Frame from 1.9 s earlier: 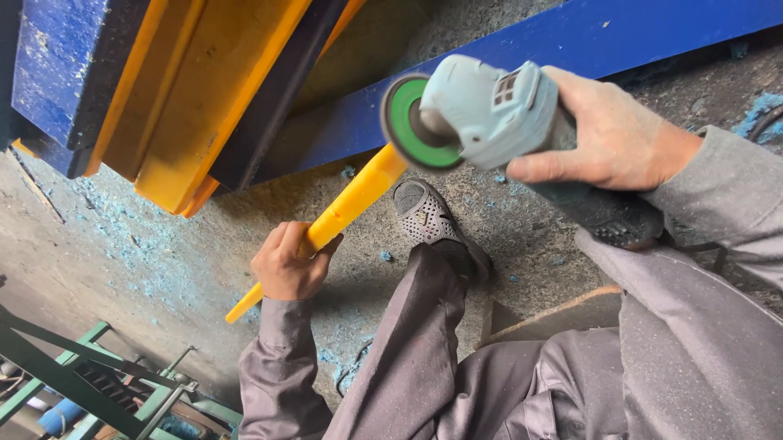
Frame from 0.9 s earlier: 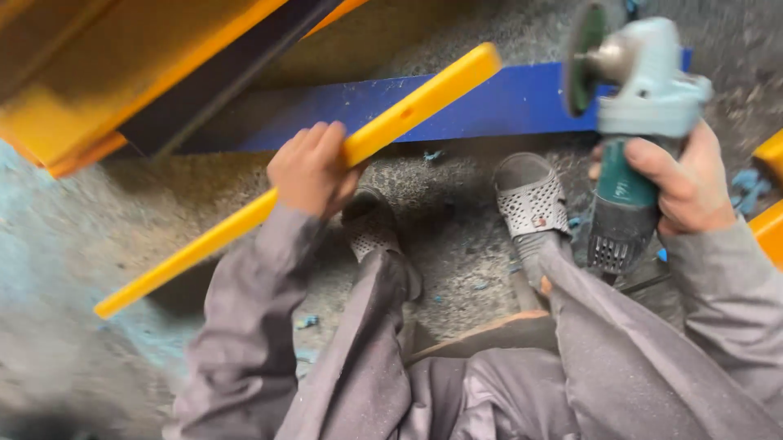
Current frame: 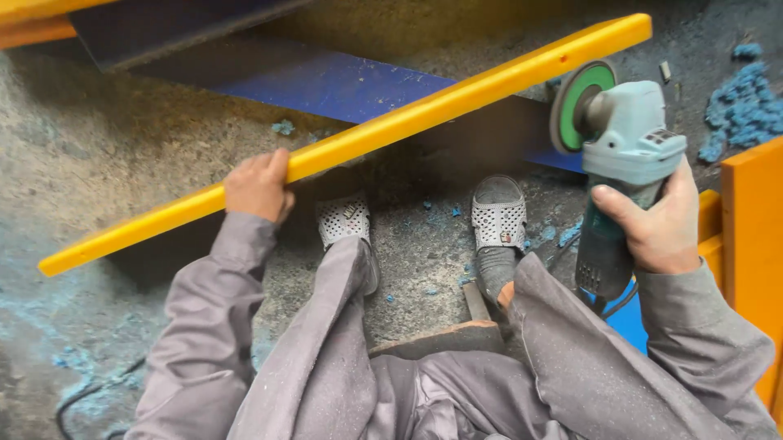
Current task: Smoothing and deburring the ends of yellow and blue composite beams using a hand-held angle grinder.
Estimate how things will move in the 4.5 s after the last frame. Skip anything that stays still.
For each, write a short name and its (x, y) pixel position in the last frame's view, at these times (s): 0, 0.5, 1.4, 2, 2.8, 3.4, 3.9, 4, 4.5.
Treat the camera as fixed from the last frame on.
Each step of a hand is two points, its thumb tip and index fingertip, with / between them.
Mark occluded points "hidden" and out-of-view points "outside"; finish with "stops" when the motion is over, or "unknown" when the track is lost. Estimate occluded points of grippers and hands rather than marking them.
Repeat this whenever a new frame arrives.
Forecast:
teal angle grinder: (621, 177) (469, 176) (492, 161) (742, 77) (622, 203) (684, 213) (626, 165) (585, 158) (525, 146)
yellow composite beam: (343, 147) (339, 151) (340, 146) (345, 144) (363, 142) (535, 71) (517, 73) (511, 76) (530, 66)
left hand: (285, 186)/(282, 162) (308, 186)/(309, 150) (298, 178)/(302, 147) (305, 174)/(311, 143) (157, 260)/(151, 238) (380, 139)/(385, 128) (323, 157)/(325, 141) (324, 158)/(326, 144) (333, 157)/(337, 138)
right hand: (602, 193)/(632, 155) (465, 205)/(492, 150) (486, 191)/(527, 135) (686, 108)/(782, 76) (611, 216)/(641, 184) (661, 217)/(709, 187) (586, 184)/(655, 157) (546, 182)/(611, 147) (510, 181)/(556, 125)

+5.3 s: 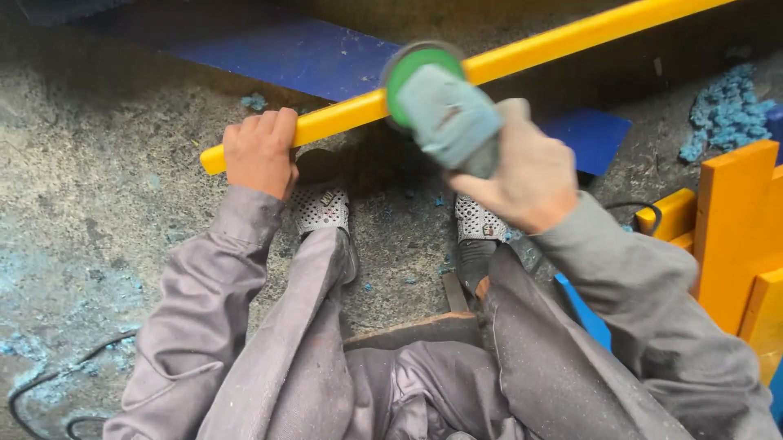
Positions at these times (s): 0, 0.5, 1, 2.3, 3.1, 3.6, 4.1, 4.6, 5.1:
teal angle grinder: (465, 141) (674, 72) (751, 84) (314, 180) (284, 189) (473, 137) (357, 169) (654, 123) (599, 195)
yellow composite beam: (489, 66) (506, 66) (500, 66) (482, 72) (483, 73) (470, 71) (486, 74) (464, 72) (431, 72)
left hand: (283, 146)/(289, 127) (285, 149)/(291, 128) (291, 150)/(293, 125) (253, 171)/(241, 148) (255, 170)/(245, 148) (257, 175)/(240, 149) (244, 155)/(238, 132) (241, 148)/(233, 127) (244, 145)/(225, 107)
right hand: (452, 172)/(505, 118) (637, 100)/(721, 64) (718, 96)/outside (319, 217)/(322, 153) (299, 229)/(299, 165) (452, 164)/(496, 126) (366, 198)/(401, 139) (622, 132)/(688, 126) (599, 196)/(617, 176)

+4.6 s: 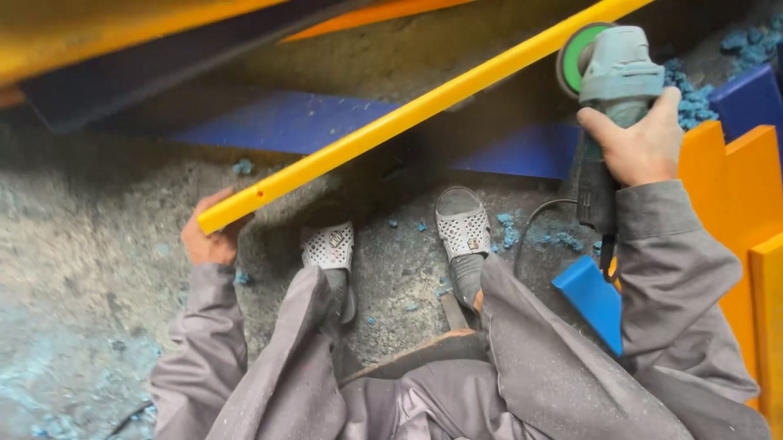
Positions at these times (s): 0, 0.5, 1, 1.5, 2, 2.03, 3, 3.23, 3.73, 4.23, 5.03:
teal angle grinder: (612, 110) (589, 182) (587, 188) (578, 156) (426, 139) (424, 139) (371, 215) (363, 237) (174, 259) (176, 295) (225, 262)
yellow composite beam: (434, 100) (404, 106) (436, 123) (468, 124) (468, 124) (468, 124) (468, 124) (468, 124) (468, 124) (468, 124) (517, 142)
left hand: (242, 206)/(232, 188) (244, 202)/(223, 172) (257, 228)/(250, 198) (372, 226)/(366, 176) (387, 255)/(376, 184) (386, 255)/(376, 186) (401, 306)/(359, 235) (398, 297)/(397, 249) (246, 266)/(225, 260) (229, 271)/(215, 302) (268, 230)/(240, 220)
right hand: (585, 123)/(644, 106) (574, 184)/(590, 163) (567, 190)/(579, 172) (548, 152)/(560, 128) (430, 123)/(417, 103) (424, 123)/(413, 103) (379, 197)/(376, 175) (367, 217)/(357, 202) (466, 194)/(458, 188) (510, 227)/(501, 225) (587, 162)/(582, 161)

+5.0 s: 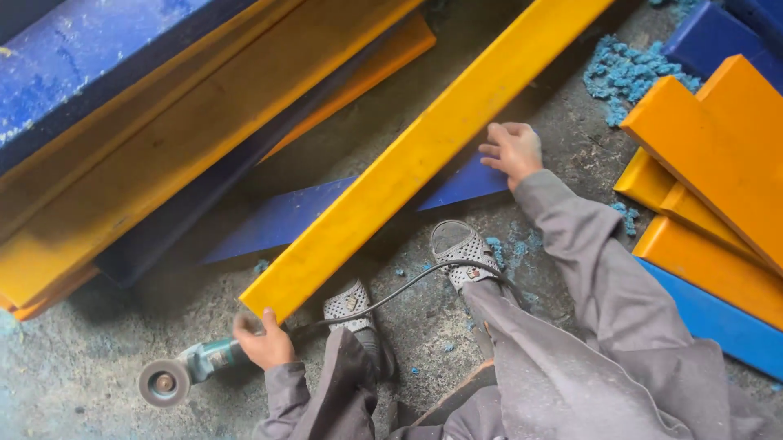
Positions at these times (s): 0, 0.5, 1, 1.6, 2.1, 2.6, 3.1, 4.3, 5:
teal angle grinder: (214, 358) (214, 358) (214, 358) (214, 358) (214, 358) (214, 358) (217, 409) (395, 250) (475, 246)
yellow composite beam: (434, 141) (441, 151) (629, 160) outside outside hidden hidden hidden hidden
right hand: (492, 125)/(494, 126) (487, 111)/(483, 119) (701, 167)/(692, 163) outside (548, 221)/(541, 210) (475, 239)/(466, 221) (470, 254)/(462, 235) (446, 258)/(424, 252) (485, 238)/(459, 249)

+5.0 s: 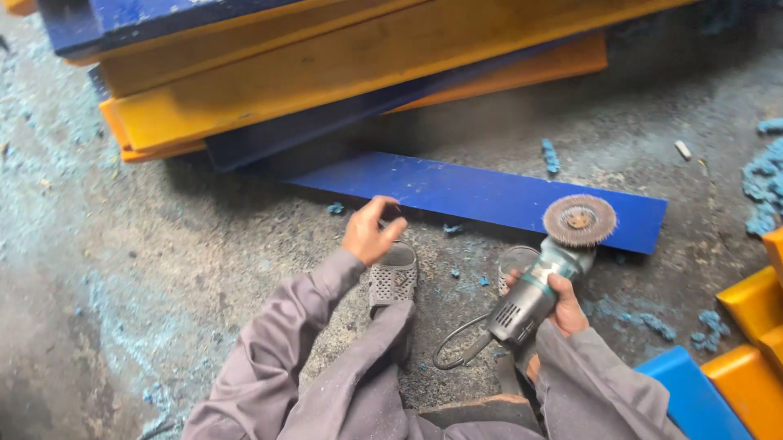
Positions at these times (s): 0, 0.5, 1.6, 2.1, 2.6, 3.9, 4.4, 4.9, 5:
teal angle grinder: (542, 279) (547, 272) (544, 263) (616, 263) (720, 265) (668, 288) (593, 276) (529, 267) (525, 266)
yellow composite beam: (385, 61) (384, 57) (410, 117) (449, 146) (377, 198) (383, 201) (391, 226) (387, 233) (386, 234)
left hand: (403, 224)/(395, 204) (312, 130)/(291, 64) (331, 182)/(312, 124) (316, 241)/(305, 178) (299, 259)/(279, 209) (439, 224)/(435, 162) (376, 252)/(412, 202) (362, 264)/(392, 216) (362, 264)/(394, 218)
right hand: (550, 277)/(517, 272) (553, 271)/(523, 265) (554, 258)/(521, 254) (613, 270)/(590, 257) (662, 293)/(683, 268) (691, 264)/(677, 257) (604, 286)/(618, 237) (581, 278)/(586, 233) (578, 274)/(581, 228)

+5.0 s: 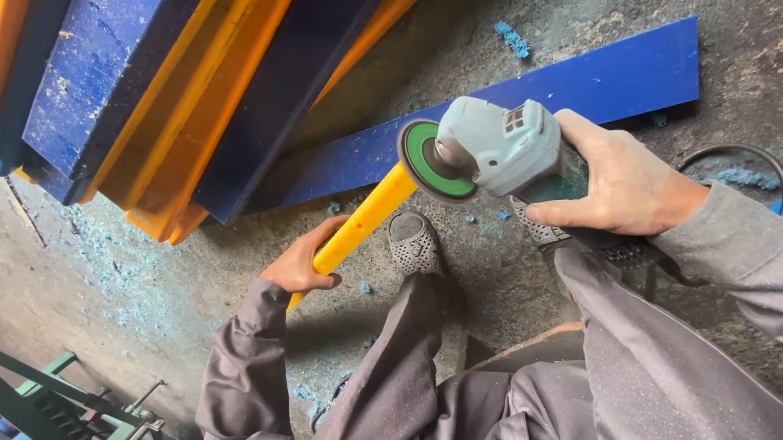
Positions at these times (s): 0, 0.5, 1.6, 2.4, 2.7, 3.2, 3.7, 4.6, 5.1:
teal angle grinder: (536, 171) (547, 165) (541, 164) (609, 142) (594, 122) (586, 123) (664, 136) (486, 151) outside
yellow composite beam: (328, 257) (323, 253) (329, 252) (331, 233) (332, 242) (327, 246) (337, 220) (414, 171) (408, 183)
left hand: (337, 283)/(350, 217) (330, 281)/(339, 217) (337, 279)/(344, 217) (363, 234)/(368, 182) (366, 236)/(368, 184) (369, 235)/(369, 183) (319, 267)/(298, 251) (389, 226)/(376, 206) (390, 225)/(376, 211)
right hand: (534, 214)/(533, 135) (537, 204)/(538, 131) (536, 207)/(540, 131) (593, 178)/(598, 96) (594, 150)/(575, 104) (580, 139)/(566, 95) (654, 164)/(639, 108) (521, 193)/(511, 115) outside

